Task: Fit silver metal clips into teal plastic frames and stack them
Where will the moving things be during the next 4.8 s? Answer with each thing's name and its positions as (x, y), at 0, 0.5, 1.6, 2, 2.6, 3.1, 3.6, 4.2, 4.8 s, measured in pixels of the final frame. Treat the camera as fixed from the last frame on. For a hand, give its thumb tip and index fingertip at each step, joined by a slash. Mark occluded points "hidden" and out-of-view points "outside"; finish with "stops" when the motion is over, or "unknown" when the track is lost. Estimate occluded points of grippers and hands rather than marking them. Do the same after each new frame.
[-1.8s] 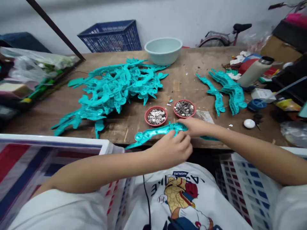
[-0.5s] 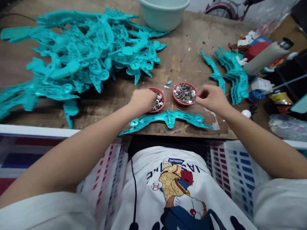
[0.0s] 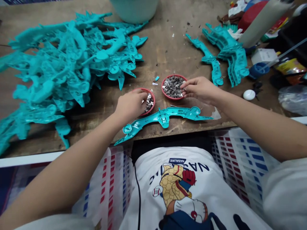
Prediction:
teal plastic frame: (164, 116) (164, 116) (167, 117) (167, 121) stops
left hand: (144, 102)/(146, 103) (152, 105)/(152, 105) (162, 121)/(164, 124) (175, 115)/(163, 110) (172, 114)/(166, 108) (168, 128)/(166, 125) (166, 127)/(166, 125) (166, 124)/(167, 125) (167, 124)/(167, 124)
right hand: (177, 90)/(181, 89) (176, 102)/(176, 100) (181, 114)/(183, 113) (169, 115)/(166, 113) (171, 111)/(168, 112) (171, 113)/(172, 113) (176, 118)/(171, 119) (175, 120)/(173, 123) (175, 120)/(173, 122)

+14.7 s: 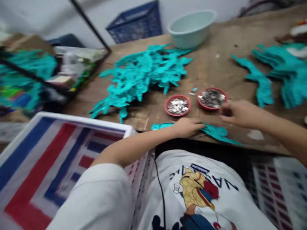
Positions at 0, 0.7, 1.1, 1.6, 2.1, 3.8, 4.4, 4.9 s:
teal plastic frame: (198, 127) (200, 127) (201, 126) (200, 125) (267, 31) (264, 70) stops
teal plastic frame: hidden hidden hidden hidden hidden hidden (210, 55) (200, 120)
thin metal hand tool: hidden (214, 115) (210, 120) (212, 115) hidden hidden hidden hidden
left hand: (198, 129)/(205, 126) (197, 129)/(203, 126) (197, 129)/(203, 126) (198, 128)/(202, 126) (199, 113)/(212, 108) (146, 31)/(144, 42) (146, 61)/(144, 75) (193, 151)/(200, 139)
right hand: (217, 113)/(219, 114) (210, 123)/(207, 122) (212, 125)/(208, 123) (219, 119)/(219, 118) (252, 79)/(270, 58) (248, 87)/(258, 83) (241, 76)/(247, 59) (227, 135)/(224, 124)

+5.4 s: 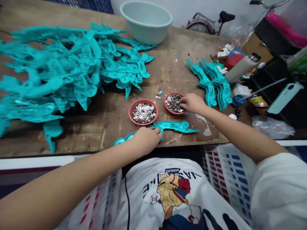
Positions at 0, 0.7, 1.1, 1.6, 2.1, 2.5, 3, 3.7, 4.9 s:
teal plastic frame: (158, 128) (157, 130) (157, 130) (166, 127) (164, 128) (164, 128) (165, 128) (164, 128) (166, 133)
left hand: (153, 142)/(158, 139) (146, 115)/(147, 116) (147, 110)/(147, 110) (163, 133)/(162, 137) (162, 131)/(162, 133) (165, 133)/(165, 135) (162, 134)/(164, 136) (162, 134)/(163, 137) (180, 123)/(173, 127)
right hand: (181, 104)/(180, 102) (186, 100)/(186, 101) (178, 123)/(179, 121) (175, 127)/(174, 129) (175, 126)/(173, 128) (175, 123)/(172, 123) (175, 124)/(173, 127) (175, 124)/(173, 127) (174, 124)/(169, 122)

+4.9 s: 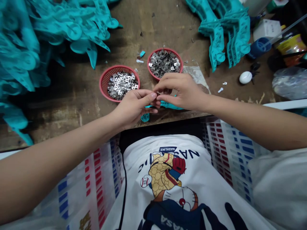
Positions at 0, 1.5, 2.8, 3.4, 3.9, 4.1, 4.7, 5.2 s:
teal plastic frame: (149, 109) (154, 111) (153, 105) stops
thin metal hand tool: (163, 86) (163, 86) (173, 81) (175, 85) (177, 89) (178, 90) (162, 89) (165, 84)
left hand: (163, 92)/(157, 100) (158, 115)/(161, 115) (153, 108)/(157, 106) (153, 108)/(155, 101) (155, 109)/(159, 102) (153, 109)/(158, 95) (155, 108)/(159, 103) (153, 109)/(158, 104)
right hand: (156, 95)/(152, 94) (162, 107)/(163, 110) (180, 80)/(178, 84) (170, 106)/(170, 103) (167, 107)/(169, 107) (179, 99)/(178, 97) (161, 99)/(157, 97) (166, 94)/(161, 90)

